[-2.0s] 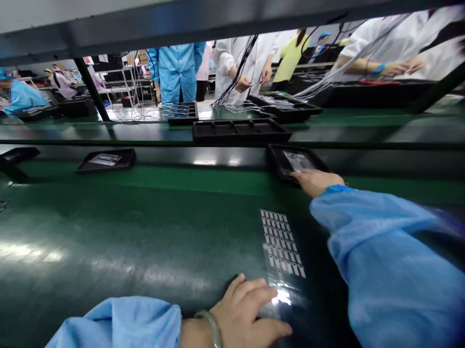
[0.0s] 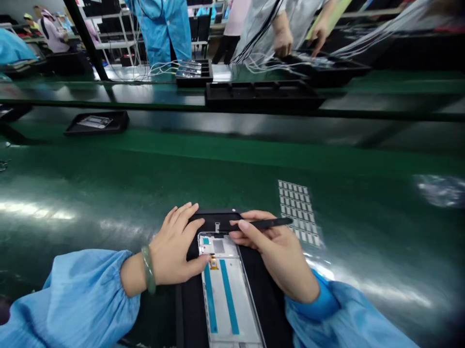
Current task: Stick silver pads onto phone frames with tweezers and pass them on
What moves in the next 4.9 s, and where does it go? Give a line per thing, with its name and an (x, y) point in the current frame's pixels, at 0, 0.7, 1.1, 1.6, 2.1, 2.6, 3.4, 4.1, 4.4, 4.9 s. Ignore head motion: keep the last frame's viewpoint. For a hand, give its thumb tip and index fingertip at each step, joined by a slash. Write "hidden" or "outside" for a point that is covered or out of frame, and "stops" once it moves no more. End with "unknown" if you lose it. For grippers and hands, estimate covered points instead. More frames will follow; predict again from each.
black tweezers: (260, 224) (249, 227) (248, 227) (247, 229) (251, 234) (246, 216) (242, 224) stops
small silver pad: (217, 227) (209, 233) (209, 233) (209, 231) hidden hidden hidden hidden hidden hidden
left hand: (205, 254)/(204, 220) (207, 258)/(206, 242) (206, 258)/(205, 242) (205, 255)/(211, 239) (204, 252)/(211, 238) (203, 253)/(211, 239) (203, 253)/(211, 237) stops
right hand: (238, 219)/(242, 214) (226, 224)/(230, 227) (226, 224)/(229, 226) (224, 225)/(228, 228) (230, 229)/(233, 228) (223, 213)/(230, 212) (221, 223)/(222, 221) stops

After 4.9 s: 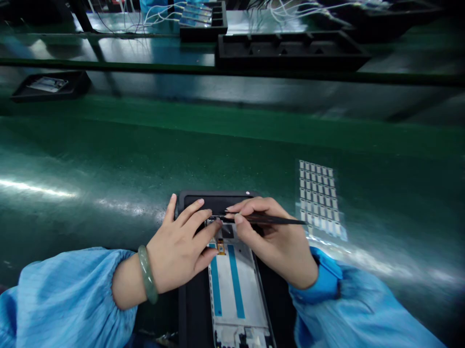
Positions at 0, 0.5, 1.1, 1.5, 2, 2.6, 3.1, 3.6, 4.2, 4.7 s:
black tray with phone frame: (234, 278) hidden hidden (220, 288) (226, 283) (226, 287) (227, 287) hidden hidden hidden
black tweezers: (264, 219) (255, 216) (260, 214) (261, 217) (247, 211) (252, 206) (254, 208) (249, 211) outside outside
right hand: (237, 215)/(240, 213) (234, 213)/(232, 213) (236, 212)/(240, 210) (234, 214)/(238, 214) (228, 209)/(226, 209) (231, 207)/(230, 206) (233, 207)/(232, 207) (234, 208)/(233, 208) (439, 173)/(451, 177) (462, 192)/outside

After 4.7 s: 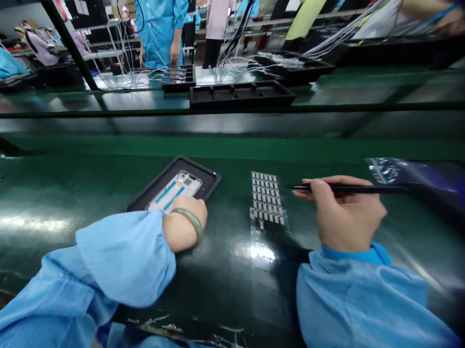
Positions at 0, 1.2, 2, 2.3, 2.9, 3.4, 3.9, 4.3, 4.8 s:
black tray with phone frame: (174, 193) (128, 129) stops
black tweezers: (345, 189) (283, 193) (238, 209) (239, 210) (238, 211) (239, 211) (238, 210) (308, 190) (297, 211)
left hand: (207, 215)/(201, 210) (178, 188)/(174, 172) unknown
right hand: (310, 180)/(318, 182) (257, 191)/(265, 189) (224, 217)/(224, 212) (224, 216)/(225, 212) (223, 214)/(225, 211) (224, 217)/(226, 211) (223, 216)/(224, 212) (284, 185)/(290, 186) (277, 207)/(286, 207)

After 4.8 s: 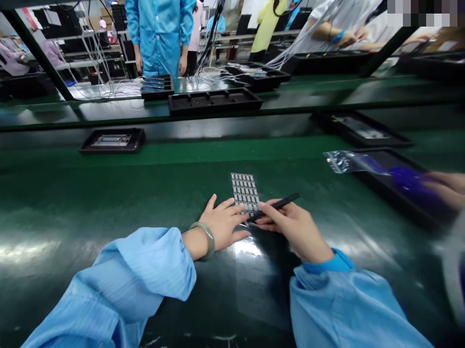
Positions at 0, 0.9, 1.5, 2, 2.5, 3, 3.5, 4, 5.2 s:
black tweezers: (273, 207) (268, 210) (281, 203) (317, 203) (259, 218) (264, 216) (266, 217) (270, 219) (269, 218)
clear sheet of silver pads: (246, 200) (245, 204) (241, 203) (241, 206) (233, 201) (234, 206) (232, 209) (235, 223) (235, 228)
small silver pad: hidden hidden (258, 209) (277, 203) hidden hidden hidden hidden hidden
left hand: (252, 235)/(251, 218) (245, 229)/(247, 219) (240, 221)/(235, 202) (233, 222)/(233, 210) (221, 210)/(223, 208) (225, 212)/(230, 203) (227, 214)/(231, 215) (233, 221)/(229, 227) (237, 221)/(232, 221)
right hand: (256, 205)/(263, 204) (250, 206)/(258, 206) (267, 198)/(272, 198) (308, 191)/(295, 193) (242, 216)/(246, 201) (244, 214)/(242, 202) (247, 215)/(243, 212) (247, 219)/(250, 227) (245, 222)/(249, 228)

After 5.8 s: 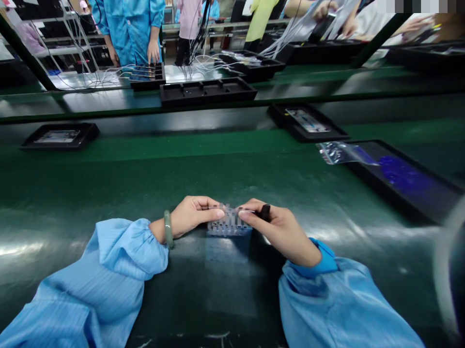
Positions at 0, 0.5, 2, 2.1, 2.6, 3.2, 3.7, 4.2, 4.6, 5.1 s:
black tweezers: (264, 211) (264, 214) (241, 215) (241, 215) (239, 217) (239, 217) (238, 217) (238, 217) (239, 212) (239, 205)
clear sheet of silver pads: (229, 222) (227, 211) (217, 201) stops
left hand: (229, 213)/(223, 214) (224, 211)/(228, 205) (219, 213)/(216, 210) (218, 212)/(216, 211) (219, 210)/(216, 210) (221, 211)/(219, 197) (221, 218)/(224, 211) (221, 215)/(222, 212) (221, 217)/(222, 212) (221, 223)/(223, 211)
right hand: (239, 213)/(237, 217) (241, 213)/(236, 209) (228, 213)/(226, 211) (227, 213)/(227, 212) (225, 217)/(225, 210) (226, 218)/(225, 210) (226, 218)/(224, 211) (227, 215)/(224, 214) (224, 210)/(225, 211) (222, 209)/(229, 198)

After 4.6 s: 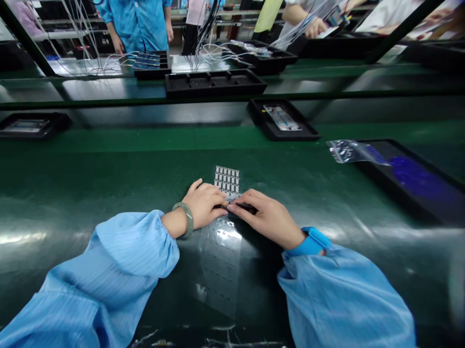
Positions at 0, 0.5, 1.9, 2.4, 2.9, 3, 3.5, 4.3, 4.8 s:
black tray with phone frame: (283, 119) (283, 119) (283, 119) (283, 119) (255, 116) (240, 118) (166, 176) (159, 264) (149, 247)
black tweezers: (246, 208) (245, 202) (244, 213) (274, 160) hidden hidden hidden (192, 189) (195, 192)
clear sheet of silver pads: (227, 194) (226, 195) (225, 194) (228, 197) (220, 185) stops
left hand: (227, 212)/(228, 208) (227, 219)/(230, 207) (228, 220)/(229, 206) (234, 218)/(233, 199) (219, 174)/(217, 166) (202, 161)/(202, 156) (144, 157)/(140, 146) (147, 214)/(147, 196) (160, 228)/(163, 220)
right hand: (231, 205)/(232, 206) (228, 205)/(235, 194) (232, 212)/(227, 215) (258, 156)/(259, 156) (250, 138)/(252, 137) (233, 140)/(235, 138) (172, 214)/(173, 216) (180, 187)/(183, 192) (177, 194)/(185, 190)

